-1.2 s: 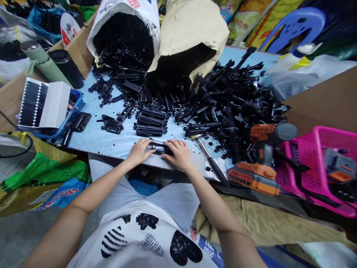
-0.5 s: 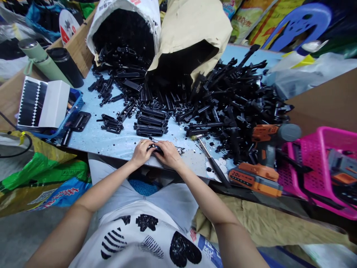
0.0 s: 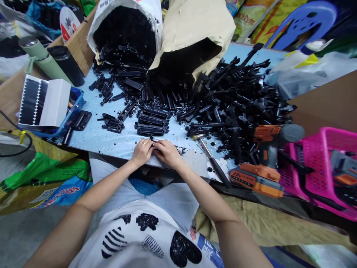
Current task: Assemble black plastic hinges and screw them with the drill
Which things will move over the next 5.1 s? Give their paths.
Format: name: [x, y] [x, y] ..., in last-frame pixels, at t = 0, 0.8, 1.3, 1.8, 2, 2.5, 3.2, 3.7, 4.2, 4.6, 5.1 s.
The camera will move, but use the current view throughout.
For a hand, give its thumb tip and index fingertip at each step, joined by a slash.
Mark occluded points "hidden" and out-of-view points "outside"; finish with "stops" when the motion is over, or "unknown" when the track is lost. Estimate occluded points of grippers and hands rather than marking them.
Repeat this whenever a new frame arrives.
small black plastic cap: hidden hidden hidden hidden [150, 143] [145, 145] [150, 152] [154, 151] [150, 151] [144, 150] [117, 138]
left hand: [153, 147]/[155, 145] [140, 143]/[141, 140] [155, 149]/[156, 147] [158, 150]/[154, 148] [156, 141]/[150, 142] [143, 138]/[144, 140] [154, 148]/[150, 146] [155, 151]/[154, 148] [142, 138]/[138, 132] [146, 151]/[147, 157] [123, 141]/[120, 138]
right hand: [156, 150]/[152, 146] [157, 151]/[156, 143] [153, 155]/[155, 149] [155, 153]/[157, 150] [153, 153]/[156, 150] [151, 151]/[151, 150] [151, 154]/[151, 159] [154, 155]/[152, 157] [155, 154]/[152, 154] [146, 158]/[144, 157] [136, 143]/[134, 144]

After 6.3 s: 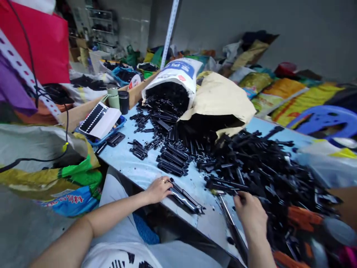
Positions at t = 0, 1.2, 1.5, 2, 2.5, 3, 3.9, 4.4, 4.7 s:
small hammer with black grip: [231, 223] [231, 223] [231, 223] [231, 223] [231, 223] [231, 223] [231, 223] [229, 214] [192, 199]
black plastic hinge assembly: [185, 197] [179, 194] [180, 193] [178, 192] [178, 194] [174, 194] [176, 188] [179, 192] [177, 191]
left hand: [173, 193]/[173, 187] [180, 217]/[179, 208] [167, 196]/[166, 196] [171, 198]/[171, 196] unknown
right hand: [236, 195]/[235, 192] [172, 194]/[168, 187] [173, 195]/[169, 186] [174, 193]/[170, 184] [172, 195]/[167, 187] [172, 198]/[178, 185] [176, 195]/[177, 183] [229, 217]/[229, 219] [196, 205]/[194, 210]

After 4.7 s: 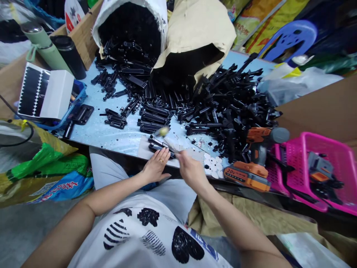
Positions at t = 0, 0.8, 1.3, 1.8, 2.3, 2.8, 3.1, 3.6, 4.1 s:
small hammer with black grip: [175, 150] [202, 144] [203, 146] [204, 149] stops
black plastic hinge assembly: [162, 147] [150, 136] [155, 134] stops
black plastic hinge channel: hidden hidden hidden [176, 117] [158, 142] [164, 141] [168, 140] stops
short black plastic hinge link: hidden hidden hidden [120, 94] [147, 140] [154, 144] hidden hidden hidden
left hand: [170, 175]/[169, 153] [160, 142]/[161, 130] [140, 110]/[139, 105] [128, 94]/[124, 92] [149, 139]/[152, 135] [159, 146]/[163, 137] [160, 146]/[167, 137] unknown
right hand: [180, 154]/[179, 158] [196, 135]/[197, 134] [171, 95]/[172, 97] [172, 124]/[172, 114] [163, 148]/[161, 139] [167, 147]/[163, 134] [168, 148]/[166, 133] [164, 142]/[169, 124] [166, 145]/[171, 128]

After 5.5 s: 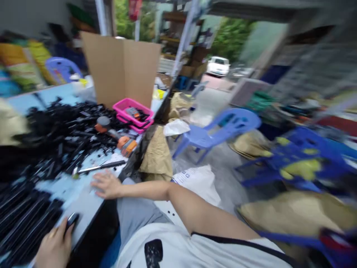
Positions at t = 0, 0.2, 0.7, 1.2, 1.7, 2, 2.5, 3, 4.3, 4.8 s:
black plastic hinge channel: [68, 225] [74, 227] [74, 228] [72, 228] [73, 229] [70, 234] [66, 241] [66, 240] [72, 222] [73, 221]
long black plastic hinge arm: hidden hidden hidden [41, 171] [80, 216] [79, 220] [63, 226] [66, 221] [71, 218] [71, 218]
short black plastic hinge link: hidden hidden hidden hidden hidden hidden hidden [69, 232] [56, 256] [59, 254]
left hand: [73, 226]/[73, 215] [73, 224]/[71, 216] [73, 224]/[71, 215] [45, 234]/[37, 224] [60, 229]/[59, 218] [91, 221]/[73, 218] [83, 223]/[65, 224] [84, 221]/[68, 223] [26, 263]/[32, 264] [39, 255]/[41, 255]
right hand: [95, 195]/[92, 185] [78, 179]/[70, 172] [55, 134]/[52, 135] [67, 162]/[68, 159] [92, 209]/[93, 203] [92, 212]/[95, 205] [83, 211]/[84, 207] [84, 209]/[84, 203] [78, 177]/[79, 173] [70, 211]/[69, 213]

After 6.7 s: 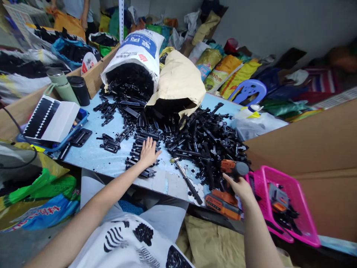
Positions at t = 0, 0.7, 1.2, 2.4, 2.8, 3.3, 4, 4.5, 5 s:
orange and grey cordless drill: [230, 188] [238, 181] hidden [154, 133] [150, 144] [142, 152] [182, 132] [179, 136] [182, 147]
right hand: [224, 175]/[230, 177] [218, 165]/[225, 167] unknown

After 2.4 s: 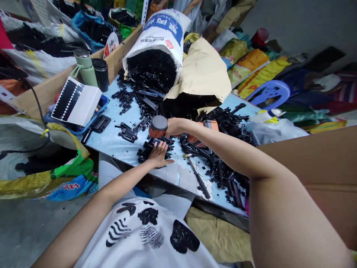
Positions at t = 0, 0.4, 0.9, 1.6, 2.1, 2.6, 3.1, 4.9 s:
orange and grey cordless drill: [180, 128] [176, 139] [168, 146] [207, 129] [204, 134] [207, 145] [206, 152] [199, 172]
left hand: [174, 161]/[168, 146] [174, 161]/[168, 146] [173, 162]/[169, 148] [163, 169]/[162, 153] [162, 167]/[162, 153] [161, 166]/[160, 151] [161, 166]/[160, 151] [205, 115]/[199, 116]
right hand: [167, 138]/[168, 135] [165, 148]/[166, 145] [158, 157]/[159, 151] [191, 132]/[195, 131] [191, 139]/[191, 137] [193, 149]/[192, 146] [192, 158]/[194, 155] [187, 175]/[184, 169]

